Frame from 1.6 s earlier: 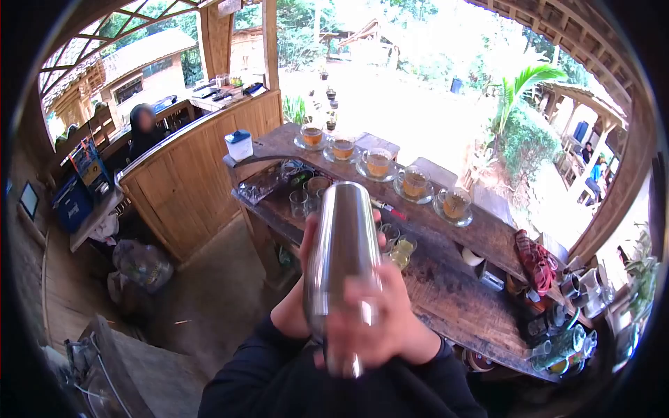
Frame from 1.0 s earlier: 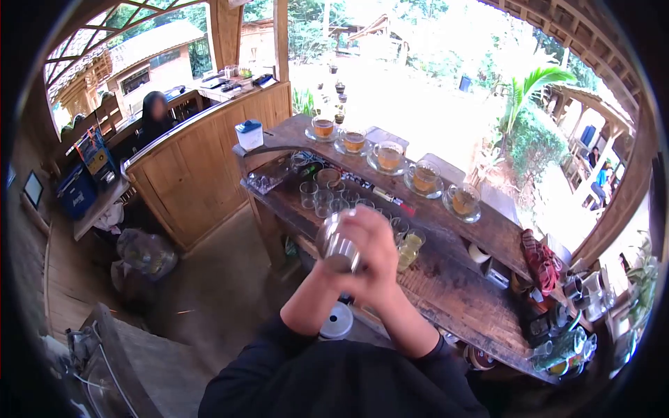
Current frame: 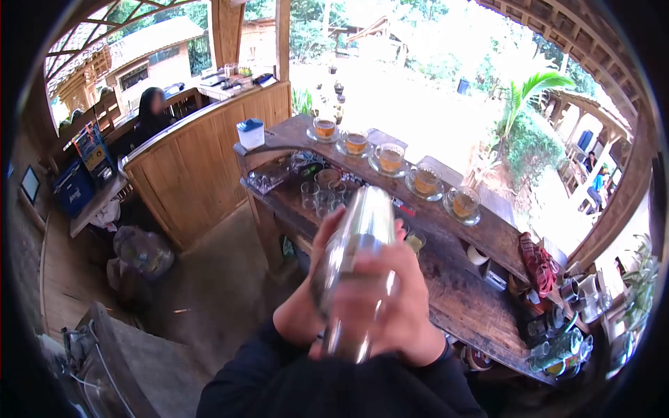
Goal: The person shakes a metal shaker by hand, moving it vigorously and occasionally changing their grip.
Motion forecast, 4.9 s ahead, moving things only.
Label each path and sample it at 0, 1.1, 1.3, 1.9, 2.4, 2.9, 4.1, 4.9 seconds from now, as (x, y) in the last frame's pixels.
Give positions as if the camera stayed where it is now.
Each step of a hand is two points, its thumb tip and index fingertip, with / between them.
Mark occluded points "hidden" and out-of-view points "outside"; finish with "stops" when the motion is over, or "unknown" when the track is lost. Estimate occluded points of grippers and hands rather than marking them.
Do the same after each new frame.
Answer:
stainless steel cocktail shaker: (355, 272) (366, 273) (377, 254) (399, 304) (377, 284) (374, 275) (381, 260) (374, 242)
left hand: (331, 213)/(374, 214) (321, 233)/(377, 208) (344, 217)/(380, 213) (324, 251)/(409, 219) (311, 234)/(393, 209) (327, 212)/(394, 210) (363, 201)/(409, 209) (358, 211)/(400, 216)
right hand: (334, 322)/(342, 309) (364, 317)/(366, 312) (379, 275)/(391, 257) (403, 375)/(414, 397) (372, 361)/(382, 371) (365, 343)/(376, 354) (367, 278)/(387, 244) (371, 272)/(376, 250)

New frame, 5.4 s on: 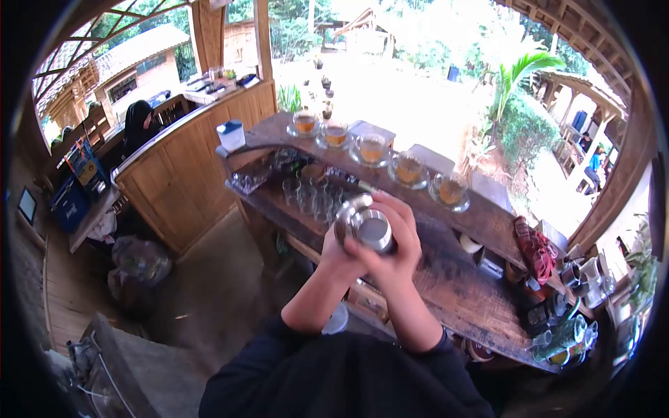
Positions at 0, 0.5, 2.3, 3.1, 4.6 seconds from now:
stainless steel cocktail shaker: (363, 225) (368, 234) (613, 268) (620, 279) (409, 204)
left hand: (337, 214)/(368, 204) (344, 215)/(372, 208) (614, 250)/(618, 248) (625, 215)/(640, 240) (373, 199)/(402, 190)
right hand: (343, 257)/(361, 220) (343, 266)/(371, 227) (602, 285)/(628, 272) (599, 290)/(627, 287) (391, 236)/(405, 191)

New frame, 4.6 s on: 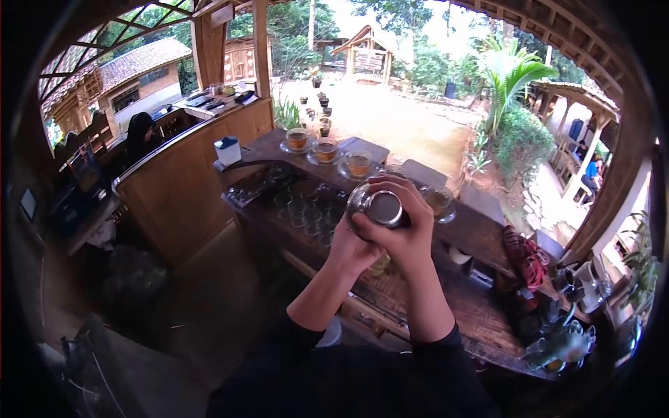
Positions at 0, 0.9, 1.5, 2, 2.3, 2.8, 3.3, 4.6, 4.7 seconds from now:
stainless steel cocktail shaker: (376, 209) (316, 221) (317, 249) (319, 248) (337, 230) (326, 235) (315, 237) (332, 246) (336, 242)
left hand: (347, 206)/(376, 198) (299, 211)/(306, 192) (291, 185)/(363, 196) (284, 190)/(351, 185) (320, 194)/(353, 192) (301, 181)/(357, 181) (266, 189)/(333, 168) (298, 196)/(357, 190) (310, 203)/(354, 197)
right hand: (354, 234)/(366, 194) (294, 232)/(306, 203) (292, 315)/(291, 281) (298, 270)/(294, 260) (316, 249)/(312, 238) (309, 277)/(305, 270) (302, 262)/(300, 238) (309, 306)/(309, 291) (313, 279)/(316, 255)

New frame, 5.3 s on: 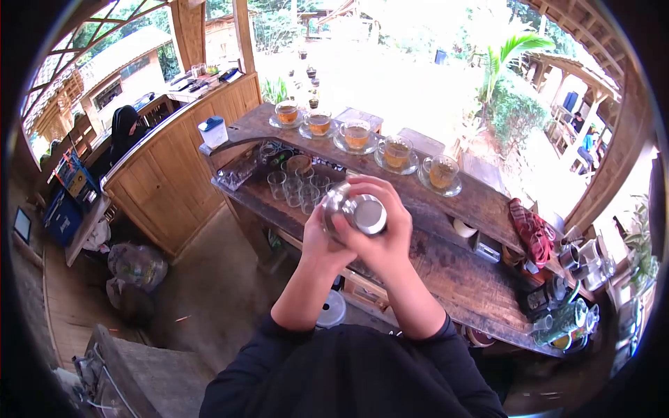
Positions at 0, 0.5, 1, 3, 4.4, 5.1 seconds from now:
stainless steel cocktail shaker: (354, 212) (348, 217) (342, 226) (367, 208) (624, 263) (626, 294)
left hand: (323, 200)/(351, 193) (315, 183)/(344, 175) (305, 188)/(352, 178) (340, 194)/(364, 186) (612, 221)/(621, 238) (634, 216)/(648, 242)
right hand: (336, 226)/(354, 193) (327, 246)/(341, 208) (317, 261)/(340, 218) (349, 267)/(350, 234) (629, 279)/(644, 258) (602, 313)/(626, 319)

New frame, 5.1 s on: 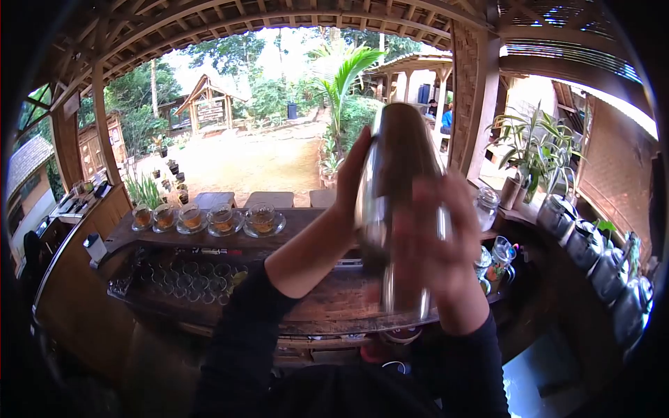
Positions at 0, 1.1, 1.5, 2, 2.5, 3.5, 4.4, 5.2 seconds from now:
stainless steel cocktail shaker: (402, 207) (343, 186) (268, 213) (195, 238) (107, 280) (125, 285) (111, 290) (110, 300)
left hand: (366, 136)/(415, 140) (325, 162)/(351, 157) (262, 180)/(291, 181) (187, 226)/(224, 217) (104, 267)/(130, 252) (118, 279)/(124, 264) (95, 293)/(93, 263) (107, 284)/(127, 259)
right hand: (364, 246)/(397, 229) (320, 209)/(334, 175) (255, 254)/(253, 222) (176, 276)/(166, 243) (95, 312)/(83, 286) (109, 307)/(103, 282) (106, 312)/(99, 291) (106, 320)/(99, 295)

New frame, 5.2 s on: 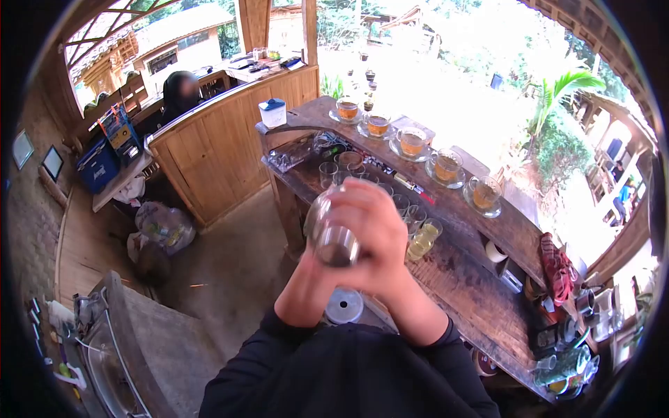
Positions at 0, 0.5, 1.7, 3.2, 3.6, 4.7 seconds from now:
stainless steel cocktail shaker: (334, 227) (352, 219) (334, 276) (332, 218) (313, 224) (379, 262)
left hand: (327, 192)/(387, 182) (313, 198)/(330, 196) (287, 206)/(366, 202) (311, 194)/(343, 187) (310, 195)/(342, 180) (334, 176)/(406, 173)
right hand: (315, 255)/(331, 223) (324, 237)/(347, 202) (312, 321)/(310, 337) (297, 251)/(312, 204) (294, 272)/(295, 248) (358, 334)/(358, 342)

